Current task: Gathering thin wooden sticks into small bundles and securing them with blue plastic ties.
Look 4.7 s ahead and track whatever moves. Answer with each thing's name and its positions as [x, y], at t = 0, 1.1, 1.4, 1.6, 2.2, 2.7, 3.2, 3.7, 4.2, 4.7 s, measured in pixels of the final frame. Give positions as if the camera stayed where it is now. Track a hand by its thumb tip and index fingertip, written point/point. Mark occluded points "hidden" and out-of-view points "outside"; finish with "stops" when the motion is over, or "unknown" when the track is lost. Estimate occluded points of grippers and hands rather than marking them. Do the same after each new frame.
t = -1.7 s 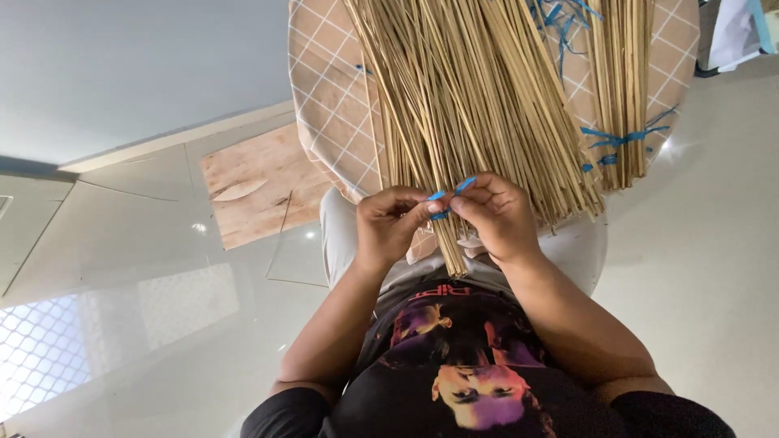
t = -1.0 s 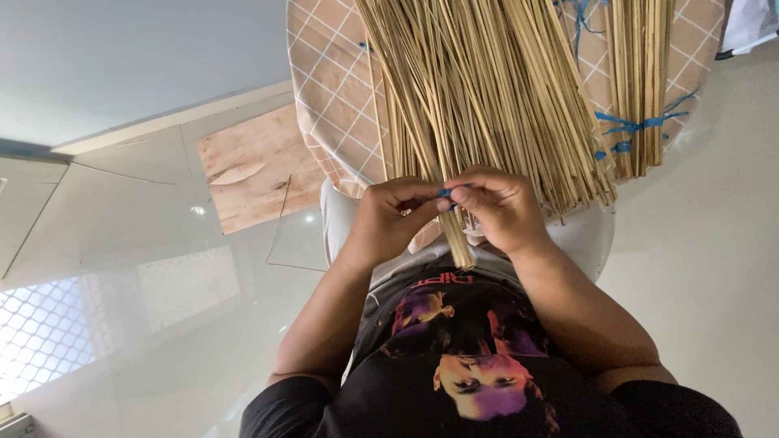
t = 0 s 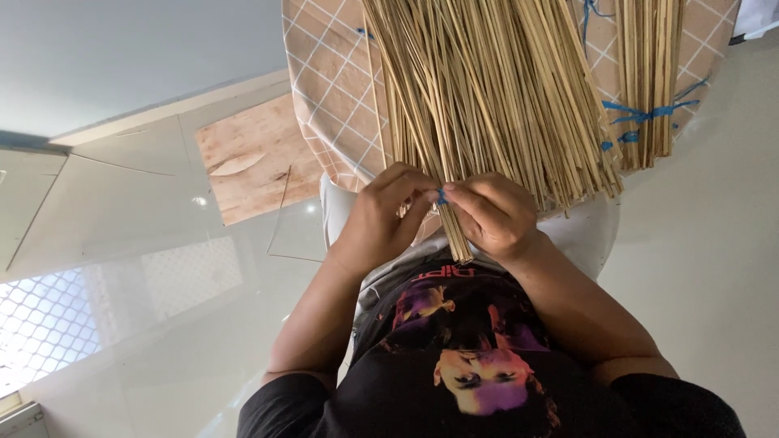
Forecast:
stick bundle with blue tie: [417, 128] [389, 119] [368, 111] [282, 93] [212, 4] [541, 16] outside outside stops
untied bunch of thin wooden sticks: hidden hidden hidden hidden hidden hidden hidden hidden [339, 69] [272, 59]
left hand: [433, 193]/[440, 189] [410, 199]/[413, 200] [374, 178]/[393, 164] [338, 137]/[338, 164] [320, 49]/[331, 97] [410, 195]/[391, 111] [396, 144]/[372, 137] [384, 161]/[366, 137] [338, 163]/[343, 153] [292, 162]/[296, 171]
right hand: [457, 188]/[446, 189] [429, 228]/[438, 171] [422, 253]/[422, 193] [415, 248]/[415, 197] [470, 219]/[469, 187] [541, 187]/[535, 177] [673, 111]/[668, 113] [683, 103]/[697, 94] [694, 139]/[705, 126] [614, 130]/[629, 110]

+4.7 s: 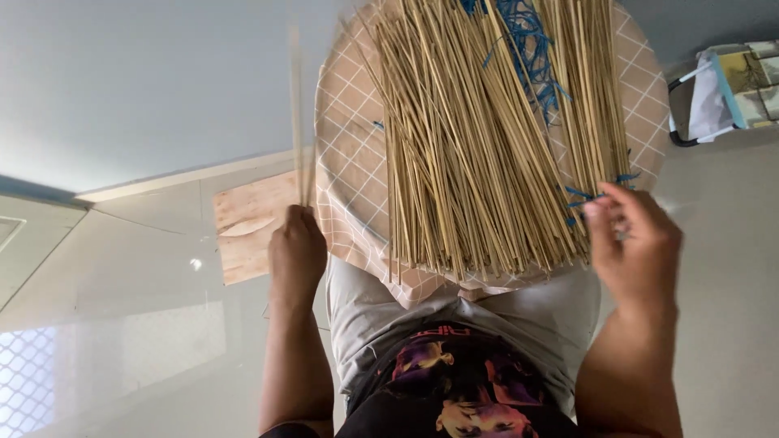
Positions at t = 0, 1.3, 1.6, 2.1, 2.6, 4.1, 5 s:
untied bunch of thin wooden sticks: [299, 128] [323, 81] [284, 72] [524, 119] [539, 131] [703, 118] [688, 122]
left hand: [307, 215]/[309, 222] [373, 183]/[387, 172] [356, 160]/[368, 156] [452, 233]/[458, 234] [453, 236]/[466, 228] [334, 193]/[338, 190] [410, 147]/[396, 182]
right hand: [590, 204]/[601, 188] [644, 137]/[649, 116] [606, 138]/[601, 132] [456, 201]/[465, 214] [477, 205]/[470, 214] [625, 135]/[594, 158] [607, 136]/[598, 147]

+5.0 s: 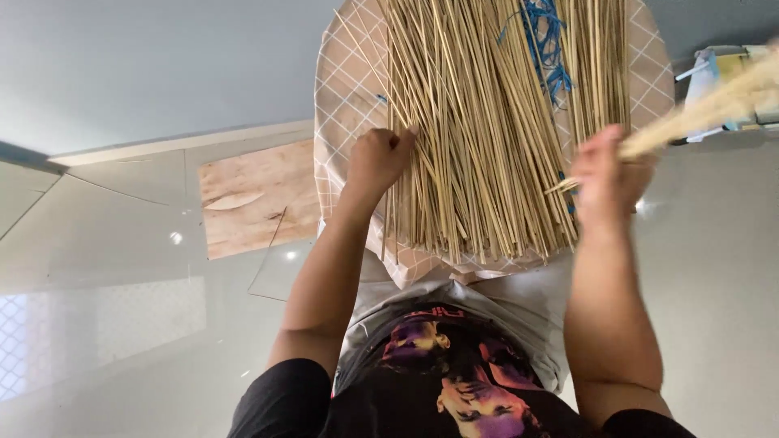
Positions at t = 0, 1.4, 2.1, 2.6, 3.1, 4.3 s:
untied bunch of thin wooden sticks: [694, 116] [561, 96] [725, 80] [645, 70] [707, 105] [702, 87]
left hand: [412, 130]/[396, 165] [447, 160]/[461, 149] [385, 190]/[362, 202] [387, 235]/[379, 226] [315, 216]/[327, 218] [423, 208]/[454, 212]
right hand: [612, 127]/[602, 138] [472, 196]/[460, 170] [660, 69]/[660, 67] [581, 97]/[572, 123] [626, 116]/[618, 137] [582, 141]/[557, 121]

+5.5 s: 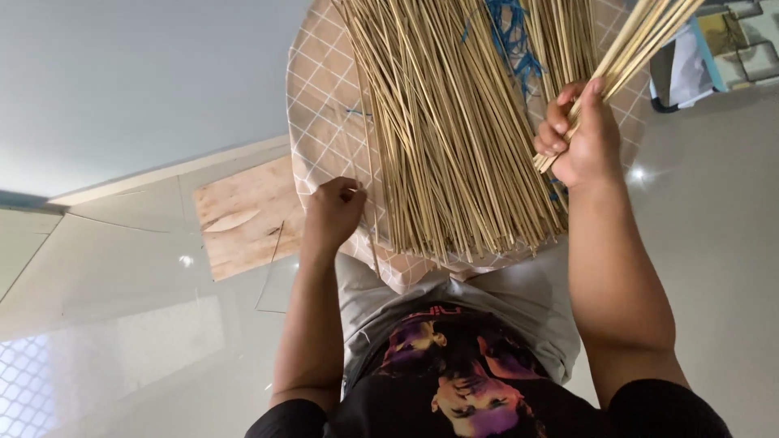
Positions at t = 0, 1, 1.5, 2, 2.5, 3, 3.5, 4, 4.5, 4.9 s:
untied bunch of thin wooden sticks: [633, 49] [577, 81] [532, 63] [740, 70] [707, 33] [588, 43] [734, 16] [583, 50] [574, 77] [484, 106]
left hand: [361, 196]/[359, 189] [454, 209]/[443, 199] [437, 187]/[447, 192] [347, 196]/[362, 188] [350, 200]/[362, 188] [333, 202]/[349, 187] [307, 226]/[312, 225] [274, 221]/[280, 222] [200, 194]/[228, 189] [170, 185]/[200, 163]
right hand: [605, 86]/[567, 106] [511, 136]/[495, 156] [486, 127]/[460, 139] outside/[777, 17] [639, 53]/[638, 61] [548, 81]/[546, 103] outside/[683, 62] [597, 103]/[598, 96] [602, 157]/[593, 158] [546, 216]/[526, 215]

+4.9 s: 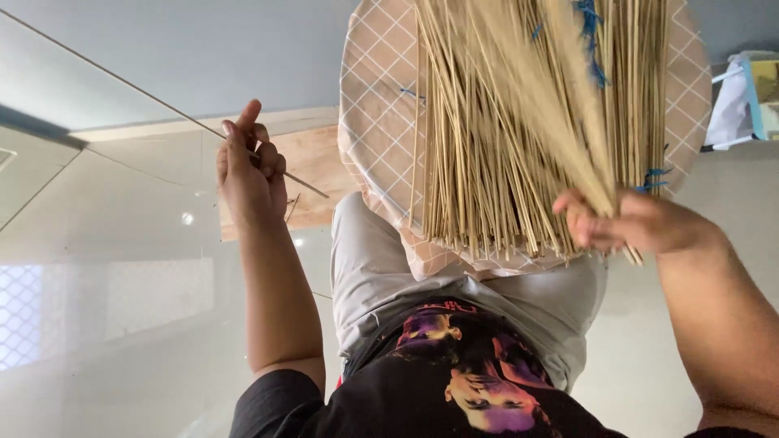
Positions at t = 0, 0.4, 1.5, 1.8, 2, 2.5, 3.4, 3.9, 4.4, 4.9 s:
untied bunch of thin wooden sticks: [554, 103] [771, 86] [711, 57] outside [682, 1] outside [763, 22] [741, 31] [587, 64] [566, 92]
left hand: [223, 126]/[255, 109] [297, 137]/[324, 136] [375, 138]/[394, 133] [442, 161]/[449, 158] [486, 193]/[488, 179] [427, 164]/[416, 165] [341, 188]/[342, 184] [366, 208]/[371, 202] [420, 172]/[455, 155] [510, 206]/[521, 219]
right hand: [595, 226]/[574, 222] [717, 81]/[709, 103] [619, 112]/[611, 132] [564, 136]/[553, 126] [493, 159]/[484, 146] [731, 81]/[716, 101] [647, 104]/[630, 115] [619, 137]/[593, 146] [489, 215]/[475, 225] [482, 244]/[489, 275]

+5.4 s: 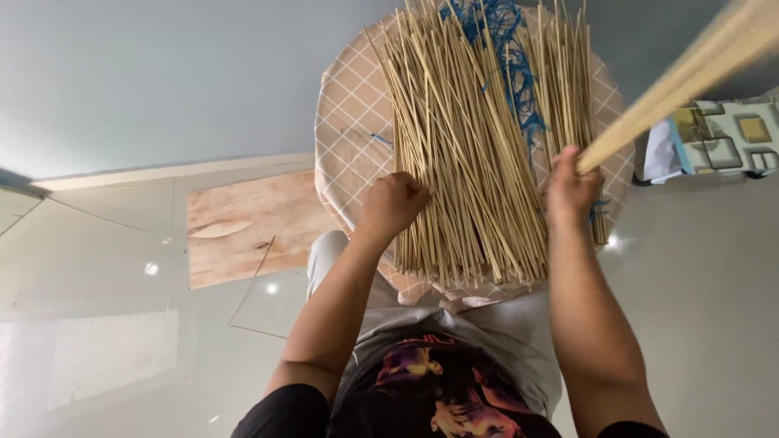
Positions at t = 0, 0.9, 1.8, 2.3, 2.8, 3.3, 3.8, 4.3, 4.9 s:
untied bunch of thin wooden sticks: [676, 85] [601, 88] [523, 125] [551, 126] [437, 65] [303, 59] [231, 96] [256, 199] [264, 173]
left hand: [429, 196]/[414, 195] [391, 165]/[391, 159] [384, 157]/[397, 144] [379, 159]/[385, 133] [421, 172]/[434, 149] [400, 130]/[401, 166] [363, 131]/[354, 163] [328, 206]/[353, 233] [377, 189]/[383, 221]
right hand: [570, 149]/[553, 164] [548, 148]/[535, 168] [452, 221]/[440, 230] [467, 218]/[467, 205] [412, 223]/[412, 229] [384, 219]/[393, 165] [486, 238]/[500, 202] [416, 253]/[417, 226] [437, 263]/[428, 227]

